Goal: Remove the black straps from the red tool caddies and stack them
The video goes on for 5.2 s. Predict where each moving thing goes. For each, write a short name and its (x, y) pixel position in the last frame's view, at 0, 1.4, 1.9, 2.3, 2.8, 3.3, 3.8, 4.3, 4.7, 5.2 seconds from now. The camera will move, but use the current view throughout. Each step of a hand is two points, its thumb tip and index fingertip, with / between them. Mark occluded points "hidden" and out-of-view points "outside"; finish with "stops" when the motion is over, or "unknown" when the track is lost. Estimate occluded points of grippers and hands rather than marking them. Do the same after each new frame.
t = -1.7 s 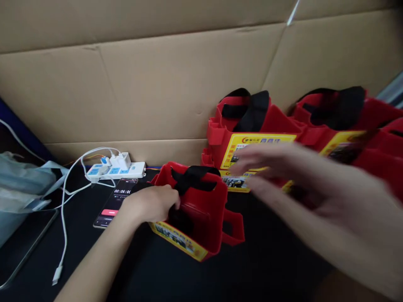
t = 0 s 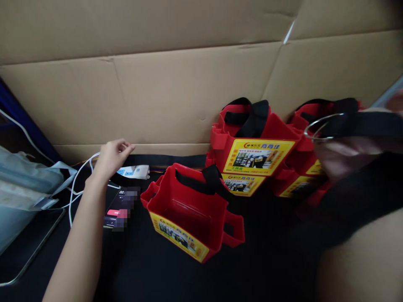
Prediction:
red tool caddy: (188, 215) (166, 218) (179, 212) (186, 215) (188, 218) (162, 225) (162, 224) (161, 226) (161, 225) (163, 222)
black strap with metal rings: (211, 176) (195, 199) (184, 225) (201, 214) (218, 203) (167, 205) (171, 204) (179, 205) (243, 220) hidden
left hand: (136, 146)/(132, 149) (161, 170)/(159, 174) (167, 176)/(163, 180) (169, 176)/(164, 180) (180, 185)/(182, 185) (167, 184)/(160, 188) stops
right hand: (341, 119)/(299, 127) (259, 191)/(261, 223) (169, 231)/(157, 226) unknown

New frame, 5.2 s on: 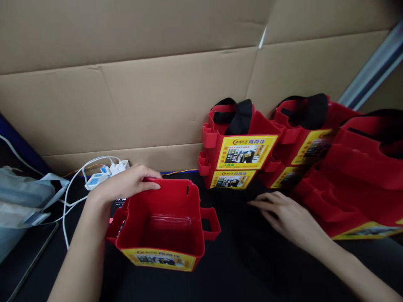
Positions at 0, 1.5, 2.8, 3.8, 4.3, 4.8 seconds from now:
red tool caddy: (162, 223) (161, 169) stops
black strap with metal rings: hidden (195, 244) (78, 241) (63, 233) (54, 229) (51, 232)
red tool caddy: (239, 139) (239, 139) (239, 139) (239, 139) (239, 139) (211, 210)
left hand: (161, 185)/(156, 190) (168, 177)/(166, 170) (75, 216)/(69, 198) unknown

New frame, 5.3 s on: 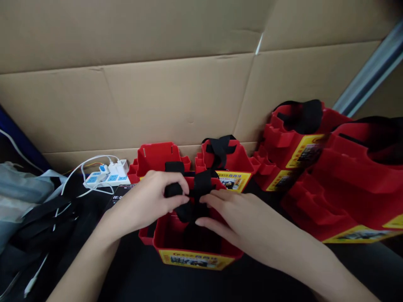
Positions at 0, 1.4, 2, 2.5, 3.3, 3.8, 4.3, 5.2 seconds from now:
black strap with metal rings: (189, 191) (194, 178) (198, 187) (197, 184) (197, 182) (202, 181) (205, 183) (201, 187)
left hand: (186, 198)/(185, 196) (185, 163)/(175, 158) (193, 190)/(189, 179) (193, 185)/(189, 176) (181, 182)/(183, 173) (163, 172)/(165, 168) (173, 175)/(174, 177) (118, 145)/(121, 143)
right hand: (197, 222)/(202, 212) (197, 181)/(191, 158) (209, 181)/(201, 183) (199, 183)/(194, 185) (208, 175)/(209, 179) (216, 172)/(213, 175) (226, 173)/(222, 176) (259, 155)/(267, 150)

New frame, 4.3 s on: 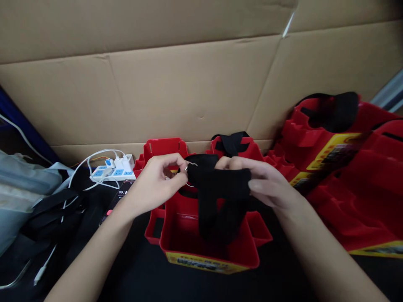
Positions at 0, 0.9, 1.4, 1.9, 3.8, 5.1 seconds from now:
red tool caddy: (208, 231) (208, 231) (207, 225) (204, 226) (201, 224) (187, 231)
black strap with metal rings: (214, 182) (212, 187) (214, 183) hidden (235, 183) (197, 224)
left hand: (183, 175)/(184, 177) (124, 140)/(127, 137) (176, 187)/(180, 167) (177, 183)/(176, 187) (176, 179)/(173, 186) (169, 186)/(169, 188)
right hand: (248, 176)/(241, 179) (291, 155)/(303, 150) (266, 187)/(267, 185) unknown

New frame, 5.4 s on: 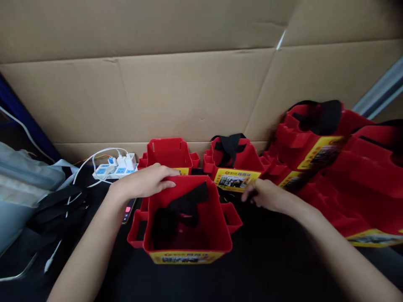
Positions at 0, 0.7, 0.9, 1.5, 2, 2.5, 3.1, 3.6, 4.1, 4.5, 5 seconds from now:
red tool caddy: (186, 221) (183, 224) (182, 226) (183, 224) (184, 221) (182, 228) (182, 226) (175, 238) (188, 199) (172, 136) (171, 138)
black strap with metal rings: (186, 206) (193, 207) (196, 208) (191, 208) (202, 197) (212, 208) (234, 207) (261, 205) (234, 223) (210, 239) (183, 242)
left hand: (177, 184)/(174, 189) (176, 187)/(179, 190) (174, 187)/(176, 190) (175, 185)/(177, 189) (175, 183)/(178, 187) (173, 186)/(176, 188) (172, 185)/(175, 187) (168, 187)/(177, 182) (163, 224)/(156, 224) (165, 146)/(160, 143) (163, 152)/(176, 128)

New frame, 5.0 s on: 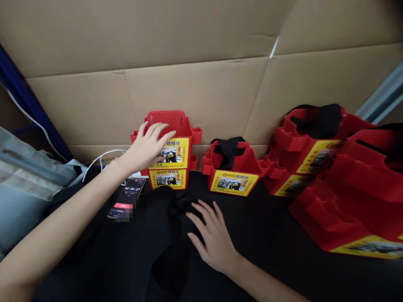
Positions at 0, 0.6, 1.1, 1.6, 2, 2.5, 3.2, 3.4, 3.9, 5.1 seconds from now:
black strap with metal rings: (176, 235) (175, 242) (72, 190) (80, 205) (80, 205) (80, 205) (80, 205) (80, 205) (80, 205) hidden
red tool caddy: (234, 170) (234, 170) (232, 170) (225, 201) (196, 211) (194, 207) stops
black strap with metal rings: (229, 151) (229, 151) (229, 151) (229, 151) (229, 151) (195, 183) (184, 182) (186, 170) (186, 175) (191, 177)
left hand: (162, 153)/(174, 131) (179, 251)/(186, 219) (58, 180)/(57, 174) (123, 204)/(134, 196) (191, 214)/(191, 196) (181, 206)/(187, 211) (167, 141)/(172, 141) (189, 158)/(199, 154) (192, 165)/(194, 161) unknown
right hand: (192, 230)/(187, 213) (186, 248)/(179, 224) (246, 184)/(244, 171) (244, 224)/(237, 213) (210, 215)/(209, 222) (204, 204)/(200, 205) (194, 215)/(189, 212) (201, 198)/(200, 207) (207, 178)/(203, 173) (206, 182)/(208, 187)

